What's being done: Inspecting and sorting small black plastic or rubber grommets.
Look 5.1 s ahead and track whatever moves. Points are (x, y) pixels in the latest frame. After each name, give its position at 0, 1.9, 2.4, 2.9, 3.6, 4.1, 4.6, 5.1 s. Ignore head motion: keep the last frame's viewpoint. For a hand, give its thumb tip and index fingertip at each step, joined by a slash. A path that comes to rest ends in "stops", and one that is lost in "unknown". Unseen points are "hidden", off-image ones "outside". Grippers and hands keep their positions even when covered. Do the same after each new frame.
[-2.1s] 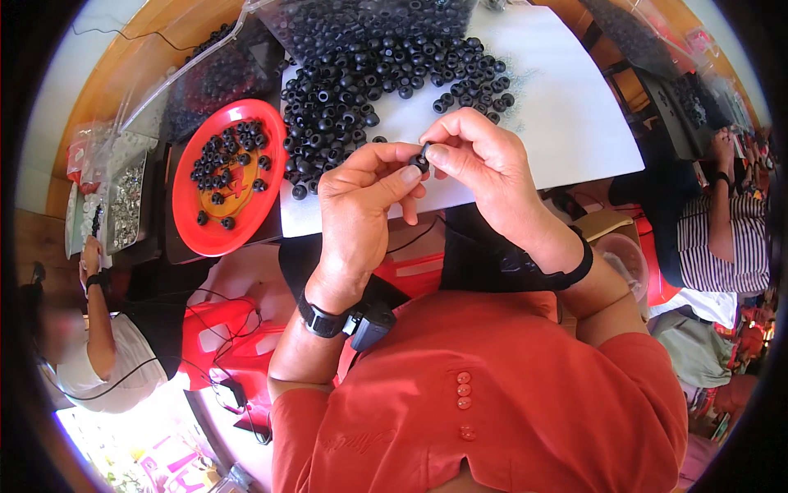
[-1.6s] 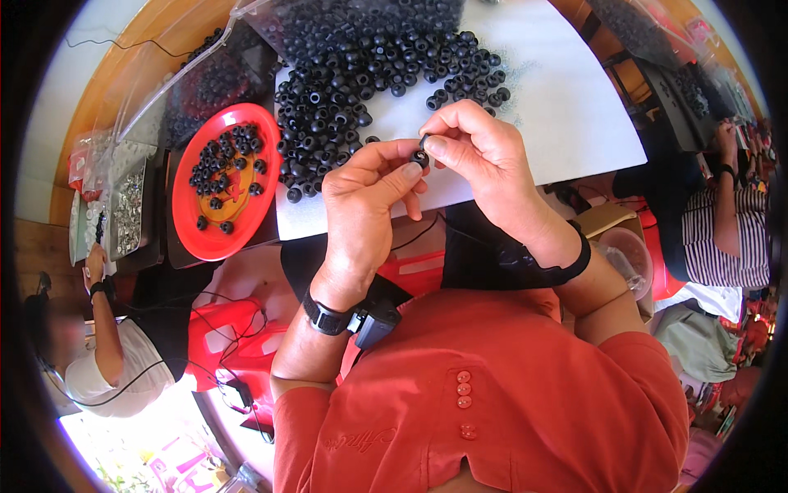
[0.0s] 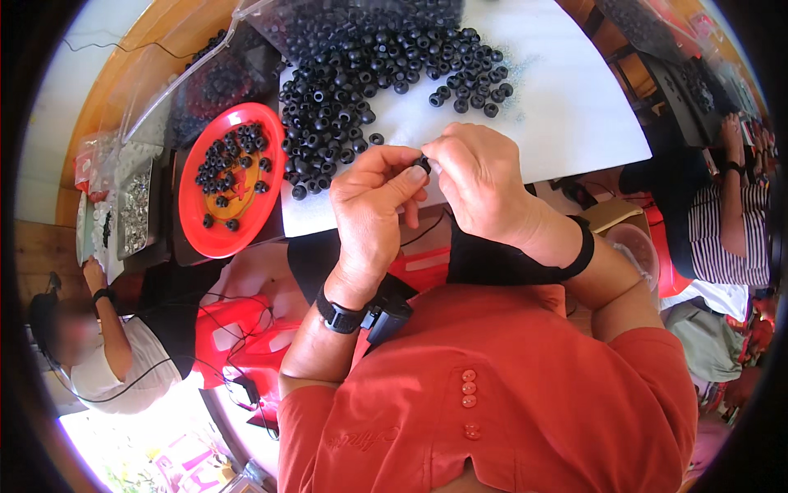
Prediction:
black round grommet: (376, 139) (376, 139) (376, 139) (376, 139) (376, 139) (379, 140) (409, 144) (426, 160)
left hand: (418, 167)/(418, 158) (497, 128)/(509, 116) (495, 113)/(500, 110) (477, 106)/(483, 107) (480, 160)/(486, 171) (370, 158)/(370, 146) (407, 152)/(409, 141) (419, 165)/(423, 157)
right hand: (437, 172)/(441, 161) (522, 120)/(518, 111) (529, 114)/(527, 104) (499, 107)/(496, 97) (503, 169)/(499, 161) (490, 140)/(497, 137) (477, 136)/(484, 129) (474, 139)/(479, 131)

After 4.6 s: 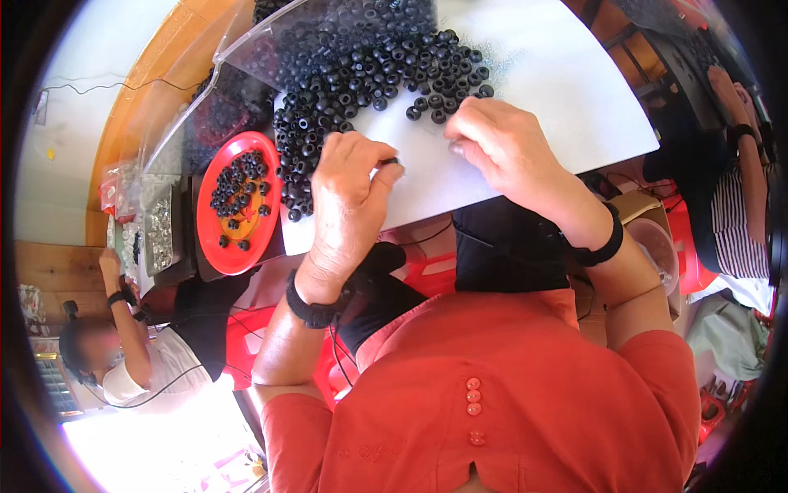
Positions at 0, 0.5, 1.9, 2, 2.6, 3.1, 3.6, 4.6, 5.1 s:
black round grommet: (389, 161) (409, 174) (379, 211) (372, 206) (378, 187) (376, 191) (377, 194) (403, 178) (405, 173)
left hand: (390, 168)/(390, 158) (404, 180)/(407, 172) (372, 211)/(378, 200) (366, 210)/(372, 197) (376, 190)/(385, 176) (373, 196)/(382, 178) (376, 202)/(383, 187) (400, 182)/(408, 168) (403, 179)/(412, 161)
right hand: (457, 146)/(461, 138) (453, 149)/(456, 142) (399, 249)/(383, 214) (403, 176)/(397, 166) (383, 139)/(338, 118) (442, 129)/(403, 103) (456, 121)/(446, 110) (421, 96)/(411, 99) (467, 119)/(461, 113)

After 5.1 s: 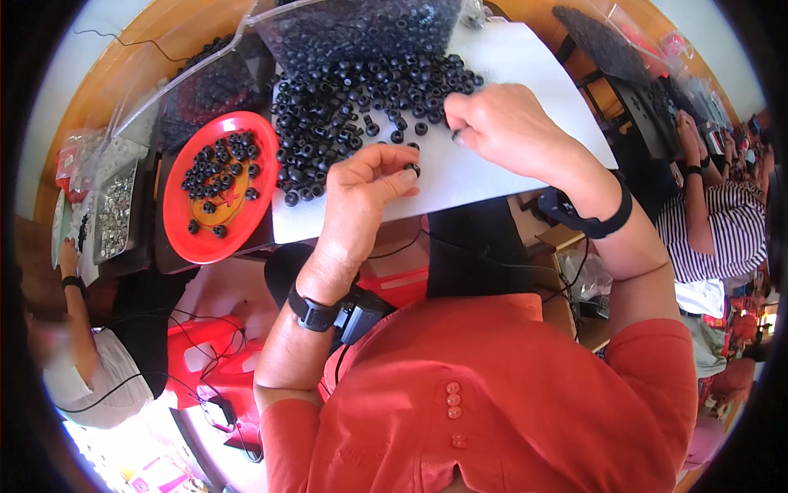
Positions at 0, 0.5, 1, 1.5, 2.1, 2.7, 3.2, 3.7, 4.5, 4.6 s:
small black insert: (454, 134) (465, 162) (463, 153) (461, 169) (427, 154) (408, 158) (413, 161) hidden hidden hidden
left hand: (408, 176)/(416, 161) (400, 176)/(404, 161) (394, 173)/(398, 153) (395, 174)/(402, 158) (404, 173)/(407, 161) (402, 171)/(403, 161) (403, 173)/(404, 164) (405, 176)/(404, 168) (403, 171)/(409, 165) (409, 172)/(416, 172)
right hand: (470, 130)/(464, 125) (477, 162)/(477, 157) (468, 159)/(470, 153) (472, 174)/(472, 171) (431, 159)/(436, 149) (409, 164)/(419, 161) (425, 166)/(431, 161) (419, 181)/(426, 172) (417, 179)/(431, 165) (417, 184)/(435, 169)

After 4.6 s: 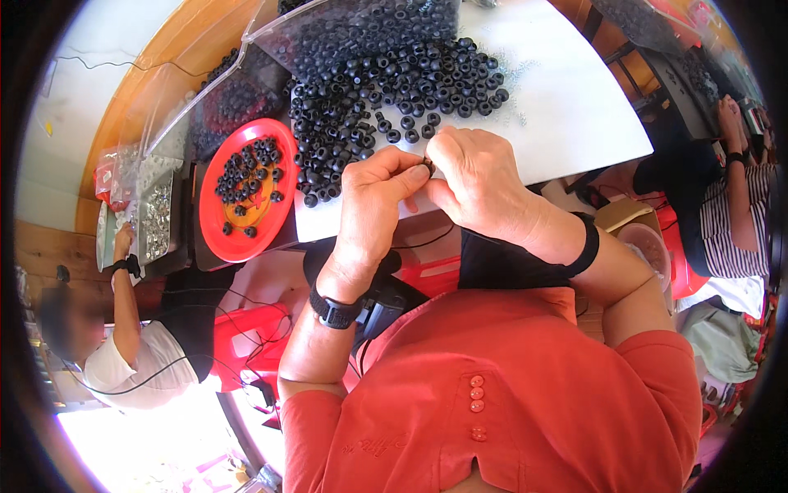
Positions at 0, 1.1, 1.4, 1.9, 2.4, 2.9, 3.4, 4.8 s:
black round grommet: (427, 168) (443, 157) (450, 171) (444, 162) (437, 177) hidden hidden hidden
left hand: (421, 167)/(430, 166) (440, 173)/(442, 179) (444, 174)/(444, 177) (434, 164)/(438, 174) (427, 171)/(435, 178) (327, 190)/(336, 182) (420, 163)/(424, 150) (440, 172)/(454, 185)
right hand: (430, 178)/(443, 163) (438, 166)/(450, 151) (423, 193)/(457, 167) (428, 174)/(446, 158) (419, 182)/(440, 175) (452, 181)/(458, 155) (526, 110)/(534, 108) (465, 180)/(466, 169)

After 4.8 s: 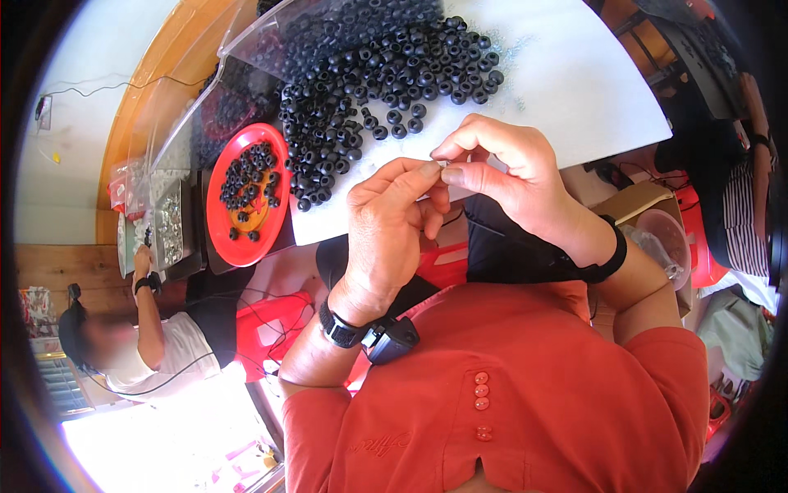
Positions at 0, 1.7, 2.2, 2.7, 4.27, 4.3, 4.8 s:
black round grommet: (379, 132) (423, 166) (419, 166) (409, 169) (397, 140) (401, 142) (431, 140)
left hand: (422, 164)/(439, 176) (420, 180)/(418, 160) (418, 175)/(419, 161) (400, 180)/(404, 167) (390, 156)/(393, 139) (393, 157)/(395, 139) (424, 155)/(422, 139)
right hand: (448, 170)/(448, 159) (431, 158)/(437, 152) (432, 175)/(422, 166) (431, 214)/(408, 178) (472, 140)/(467, 137) (473, 141)/(469, 138) (461, 130)/(469, 126)

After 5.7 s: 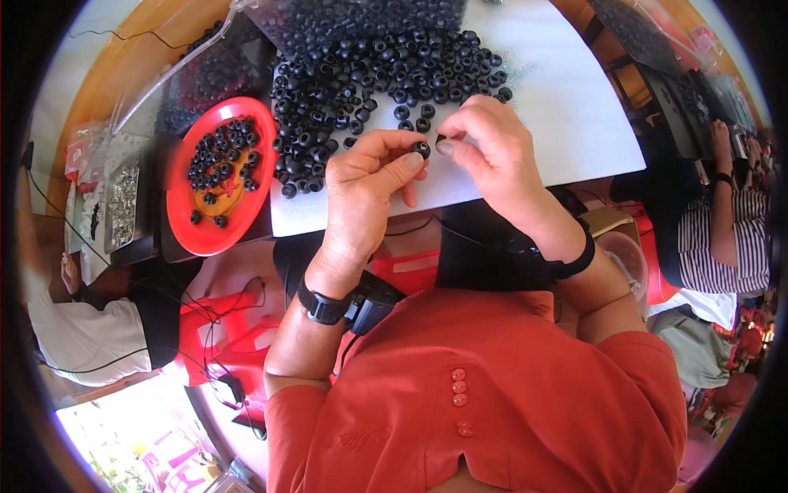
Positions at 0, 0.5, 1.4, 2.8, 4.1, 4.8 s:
small black insert: (441, 141) (423, 136) (419, 140) hidden hidden hidden
left hand: (414, 155)/(419, 141) (414, 157)/(417, 139) (412, 153)/(415, 140) (407, 148)/(413, 139) (462, 142)/(464, 132) (458, 158)/(455, 157)
right hand: (449, 146)/(455, 140) (428, 138)/(427, 128) (424, 148)/(424, 142) (419, 159)/(434, 146) (527, 106)/(532, 106) (478, 161)/(477, 153)

